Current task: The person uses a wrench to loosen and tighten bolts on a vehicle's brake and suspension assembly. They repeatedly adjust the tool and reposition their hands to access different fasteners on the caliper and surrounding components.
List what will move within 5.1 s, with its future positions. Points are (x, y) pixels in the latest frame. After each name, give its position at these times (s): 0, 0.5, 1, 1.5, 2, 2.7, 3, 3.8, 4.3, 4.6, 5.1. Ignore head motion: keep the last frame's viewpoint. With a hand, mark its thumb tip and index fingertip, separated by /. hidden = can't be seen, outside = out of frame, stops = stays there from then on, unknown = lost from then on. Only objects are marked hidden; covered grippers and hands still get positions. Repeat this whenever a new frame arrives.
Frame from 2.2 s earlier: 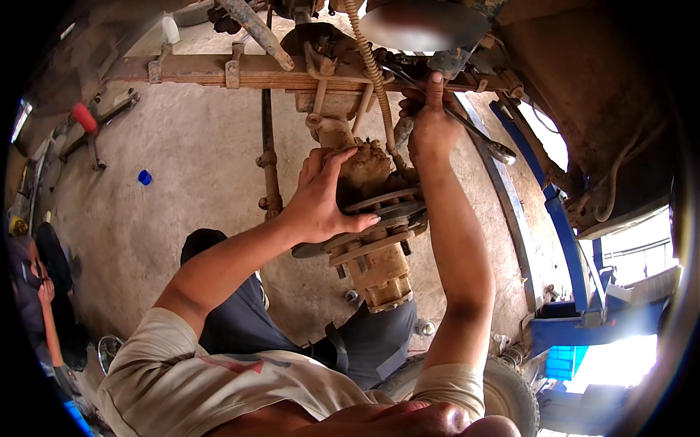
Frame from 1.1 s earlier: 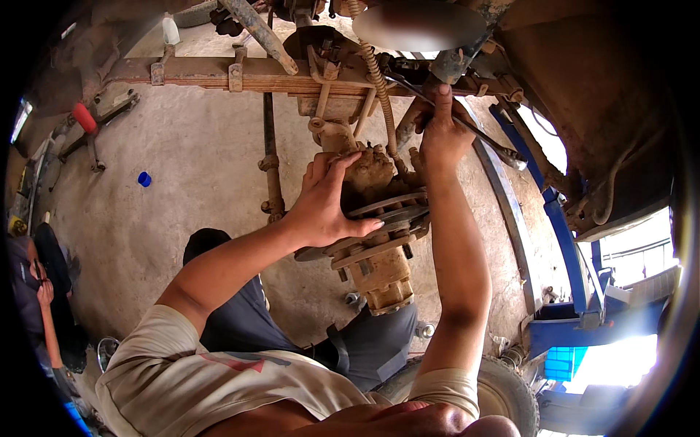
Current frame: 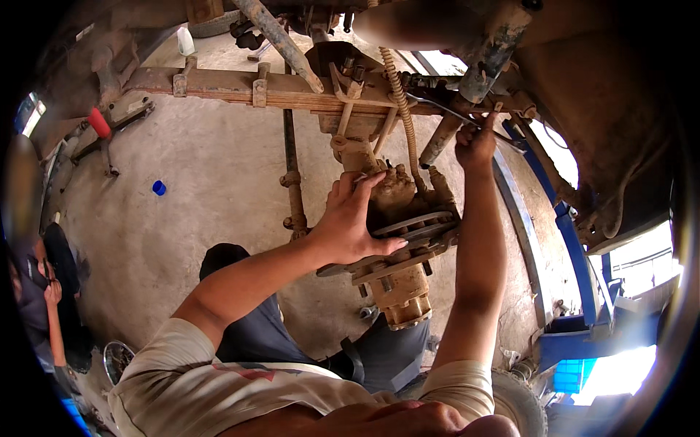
long steel ring wrench: (468, 120) (469, 140) (473, 121) (475, 133) (453, 132) (474, 133) (458, 142) (471, 124) (469, 136) (422, 134) (480, 125)
right hand: (496, 114)/(478, 118) (459, 114)/(449, 127) (476, 107)/(466, 116) (482, 116)/(468, 129) (441, 110)/(435, 117) (484, 118)/(466, 128) (445, 109)/(435, 124) (492, 114)/(479, 124) (480, 118)/(462, 126) (408, 111)/(415, 119) (506, 125)/(494, 131)

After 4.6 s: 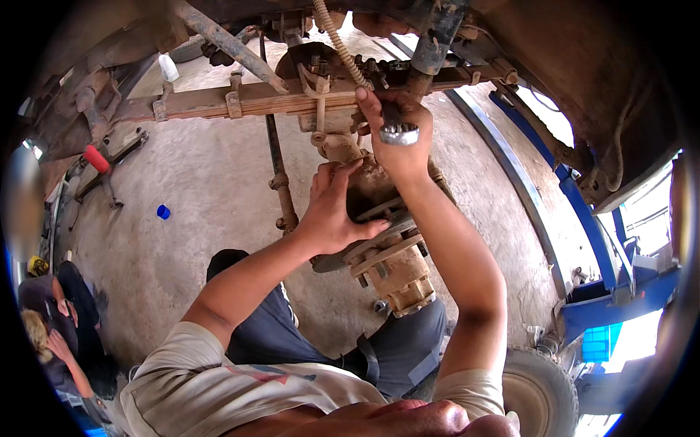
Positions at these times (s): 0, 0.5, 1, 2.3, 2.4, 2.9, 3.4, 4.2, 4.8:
long steel ring wrench: (392, 114) (457, 97) (440, 115) (453, 110) (449, 112) (420, 108) (447, 95) (446, 111) (417, 112)
right hand: (373, 93)/(383, 100) (483, 92)/(472, 100) (438, 89)/(427, 107) (469, 89)/(454, 103) (456, 86)/(443, 105) (391, 80)/(402, 100) (473, 86)/(461, 97) (461, 93)/(454, 113) (390, 84)/(403, 105)

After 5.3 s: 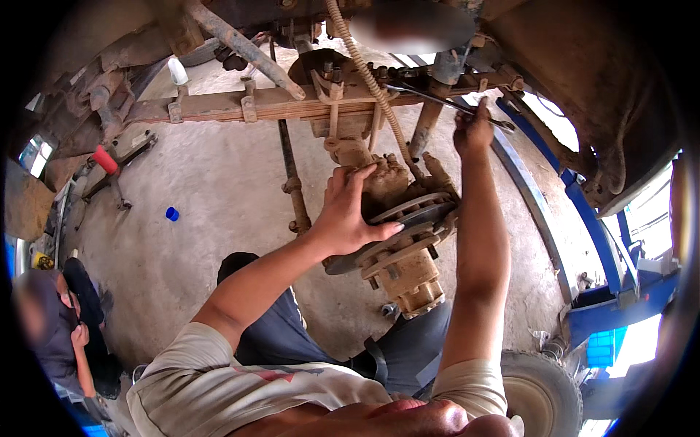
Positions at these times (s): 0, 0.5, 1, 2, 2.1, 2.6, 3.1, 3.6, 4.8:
long steel ring wrench: (457, 107) (466, 133) (429, 133) (470, 136) (466, 135) (434, 129) (453, 104) (480, 121) (457, 109)
right hand: (489, 100)/(476, 108) (464, 114)/(460, 130) (397, 102)/(406, 119) (468, 106)/(459, 127) (462, 104)/(454, 127) (408, 94)/(412, 116) (472, 92)/(462, 92) (506, 119)/(494, 130) (496, 108)/(484, 114)

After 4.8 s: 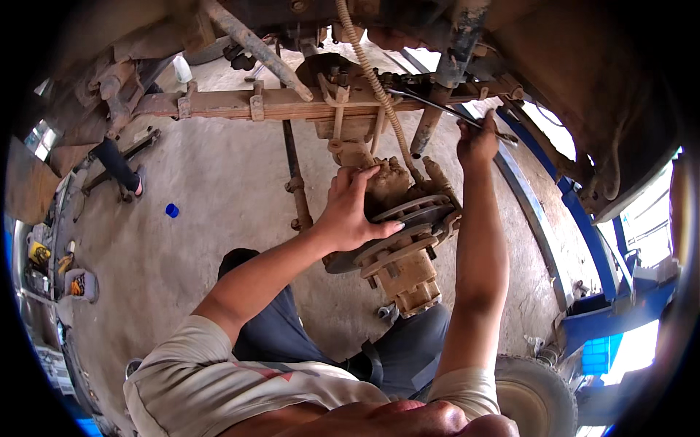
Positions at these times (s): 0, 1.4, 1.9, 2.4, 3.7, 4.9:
long steel ring wrench: (459, 115) (450, 308) stops
worn shock absorber: (448, 73) (448, 73) (440, 45) (449, 48) hidden (517, 260)
left hand: (395, 226)/(377, 165) (395, 227)/(372, 167) (401, 232)/(376, 170) (400, 233)/(378, 171) (482, 151)/(471, 100) (431, 239)/(427, 179)
right hand: (497, 115)/(485, 121) (478, 106)/(502, 95) (442, 55)/(468, 51) (451, 56)/(471, 46) unknown

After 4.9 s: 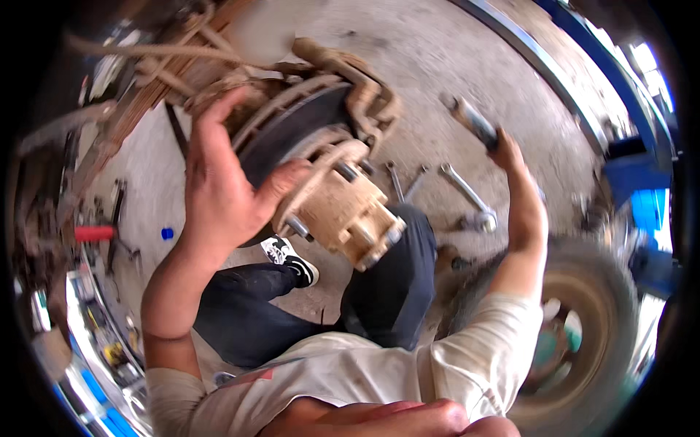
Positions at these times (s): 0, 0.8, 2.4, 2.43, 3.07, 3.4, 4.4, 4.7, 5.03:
long steel ring wrench: (467, 191) (464, 189) (445, 186) (447, 187) (445, 189) (447, 188) (520, 124) (152, 13) (141, 19)
worn shock absorber: (492, 140) (542, 168) stops
left hand: (305, 169)/(238, 93) (276, 175)/(215, 113) unknown
right hand: (487, 147)/(492, 129) (464, 184)/(468, 175) (439, 179)/(441, 181) (439, 180)/(441, 181) (442, 183)/(443, 183) (445, 182)/(445, 182) (552, 88)/(518, 81) outside outside

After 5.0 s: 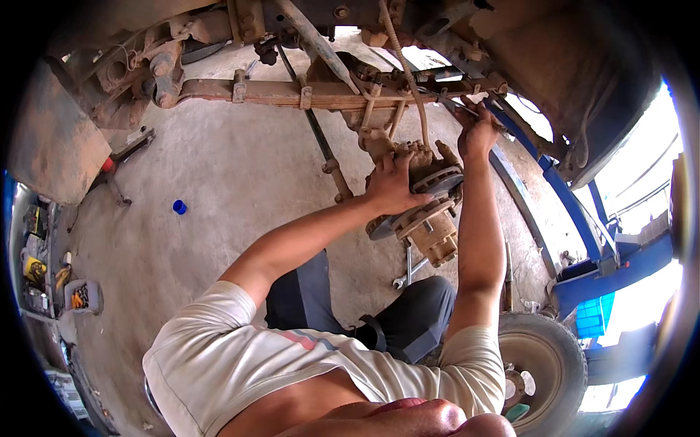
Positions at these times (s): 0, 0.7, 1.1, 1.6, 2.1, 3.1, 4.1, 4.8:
long steel ring wrench: (470, 111) (457, 113) (449, 83) (468, 81) (466, 109) (470, 100) (462, 101) (438, 83)
right hand: (481, 104)/(473, 101) (469, 106)/(459, 106) (474, 70)/(464, 73) (501, 79)/(488, 81) (478, 97)/(470, 109) (497, 92)/(487, 97) (485, 93)/(478, 102) (461, 70)/(456, 74)

